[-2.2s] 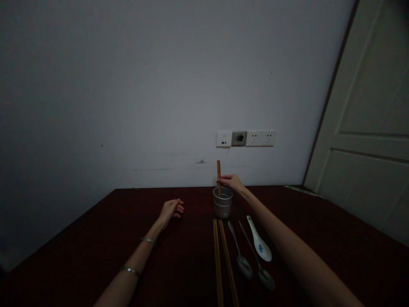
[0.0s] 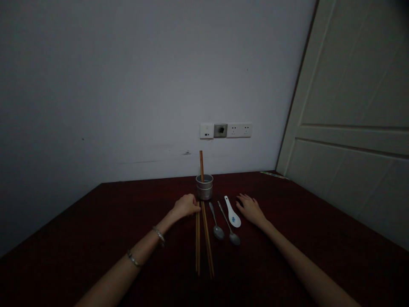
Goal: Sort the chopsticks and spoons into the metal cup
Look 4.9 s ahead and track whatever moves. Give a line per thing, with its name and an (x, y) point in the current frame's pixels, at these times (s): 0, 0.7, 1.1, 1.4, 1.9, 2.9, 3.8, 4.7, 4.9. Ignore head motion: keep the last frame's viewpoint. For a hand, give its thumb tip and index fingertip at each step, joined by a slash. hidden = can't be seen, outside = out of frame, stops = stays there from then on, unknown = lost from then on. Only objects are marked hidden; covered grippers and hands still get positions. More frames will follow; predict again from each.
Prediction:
pair of wooden chopsticks: (198, 233) (198, 233) (199, 234) (198, 233) (197, 205) (198, 197) (198, 198) (204, 210) (204, 211)
left hand: (198, 209)/(196, 208) (199, 214)/(195, 216) (202, 214)/(198, 214) (201, 212)/(197, 213) (199, 181)/(195, 185) (201, 175)/(196, 176) (204, 175)/(206, 175) (211, 185)/(216, 183) (211, 184)/(215, 182)

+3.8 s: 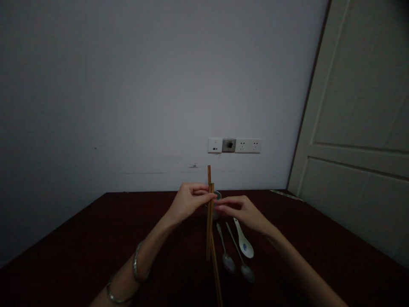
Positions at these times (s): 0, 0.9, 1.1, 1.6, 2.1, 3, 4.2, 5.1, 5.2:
pair of wooden chopsticks: (210, 222) (218, 239) (218, 240) (210, 226) (211, 227) (215, 173) (212, 186) stops
left hand: (217, 196)/(218, 195) (225, 209)/(229, 206) (225, 208)/(228, 205) (215, 196)/(216, 196) (216, 196)/(216, 195) (179, 198)/(181, 197) (173, 205)/(176, 204) stops
right hand: (220, 208)/(213, 205) (225, 202)/(219, 196) (226, 201)/(220, 193) (211, 216)/(208, 214) (209, 215)/(208, 217) (214, 163)/(215, 164) (210, 179)/(212, 181) (210, 184)/(211, 185) (210, 184)/(211, 184)

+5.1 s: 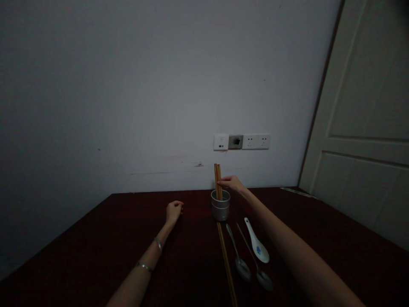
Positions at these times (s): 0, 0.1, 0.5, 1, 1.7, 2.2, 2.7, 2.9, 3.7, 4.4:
pair of wooden chopsticks: (226, 260) (226, 260) (226, 260) (226, 260) (226, 260) (226, 260) (229, 270) (229, 271) (222, 252) (223, 236)
left hand: (180, 206)/(183, 205) (180, 205)/(183, 205) (180, 206)/(183, 205) (180, 205)/(183, 204) (187, 208)/(187, 211) (226, 232)/(217, 237) (225, 233)/(219, 232) (224, 233)/(218, 231) (222, 209)/(218, 215) (221, 193)/(216, 202)
right hand: (218, 183)/(218, 184) (218, 183)/(218, 183) (238, 187)/(238, 190) (269, 220)/(268, 214) (270, 221)/(269, 215) (272, 221)/(269, 216) (272, 222)/(269, 217) (272, 222)/(269, 216) (272, 222)/(269, 216) (274, 217)/(269, 212)

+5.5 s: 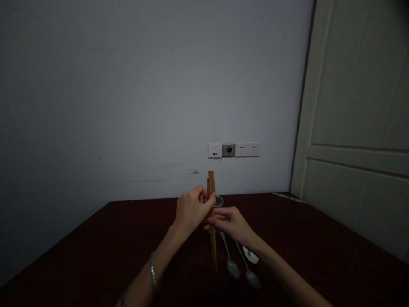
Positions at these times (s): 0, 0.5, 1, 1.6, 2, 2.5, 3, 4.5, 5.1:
pair of wooden chopsticks: (212, 226) (213, 221) (213, 221) (212, 219) (207, 178) (209, 178) (209, 187) (208, 190) (209, 190)
left hand: (213, 194)/(207, 201) (215, 197)/(215, 191) (216, 197)/(216, 194) (211, 190)/(211, 188) (206, 157)/(205, 156) (211, 157)/(209, 157) (211, 169)/(209, 170) (212, 178)/(210, 180) (212, 181)/(210, 183)
right hand: (209, 221)/(203, 221) (213, 225)/(205, 219) (213, 225)/(205, 221) (239, 199)/(233, 200) (267, 212)/(264, 211) stops

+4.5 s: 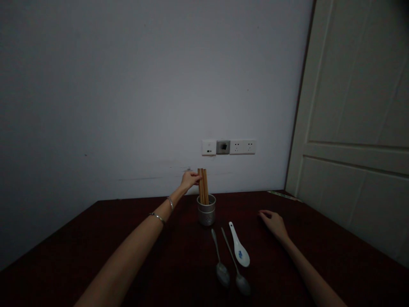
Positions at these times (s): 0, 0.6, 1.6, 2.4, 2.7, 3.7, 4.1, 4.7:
metal spoon with wide handle: (219, 260) (219, 260) (219, 260) (220, 260) (218, 258) (212, 239) (213, 239) (209, 191)
left hand: (204, 177)/(202, 178) (205, 179)/(202, 181) (212, 241)/(210, 244) (220, 251)/(214, 257) (219, 250)/(214, 257) (220, 229)/(212, 237) (220, 232)/(213, 239) (210, 206)/(210, 204)
right hand: (261, 213)/(259, 212) (261, 213)/(259, 212) (260, 214)/(258, 213) (260, 215)/(258, 213) (260, 215)/(258, 213) (219, 202)/(216, 198) (222, 205)/(220, 203) (231, 192)/(232, 191)

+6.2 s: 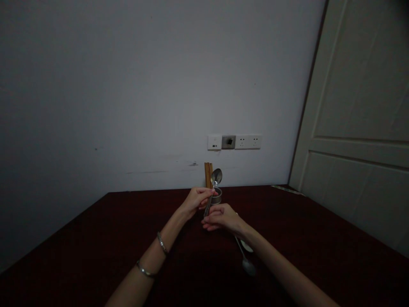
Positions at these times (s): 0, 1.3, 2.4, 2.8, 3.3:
metal spoon with wide handle: (212, 193) (220, 201) (216, 177) (214, 186) (212, 188)
left hand: (214, 190)/(217, 196) (223, 201)/(226, 207) (199, 188)/(199, 193) (198, 190)/(199, 196) (198, 191)/(199, 198)
right hand: (205, 220)/(206, 219) (223, 197)/(225, 203) (217, 173)/(220, 175) (212, 183)/(216, 187) (211, 188)/(213, 190)

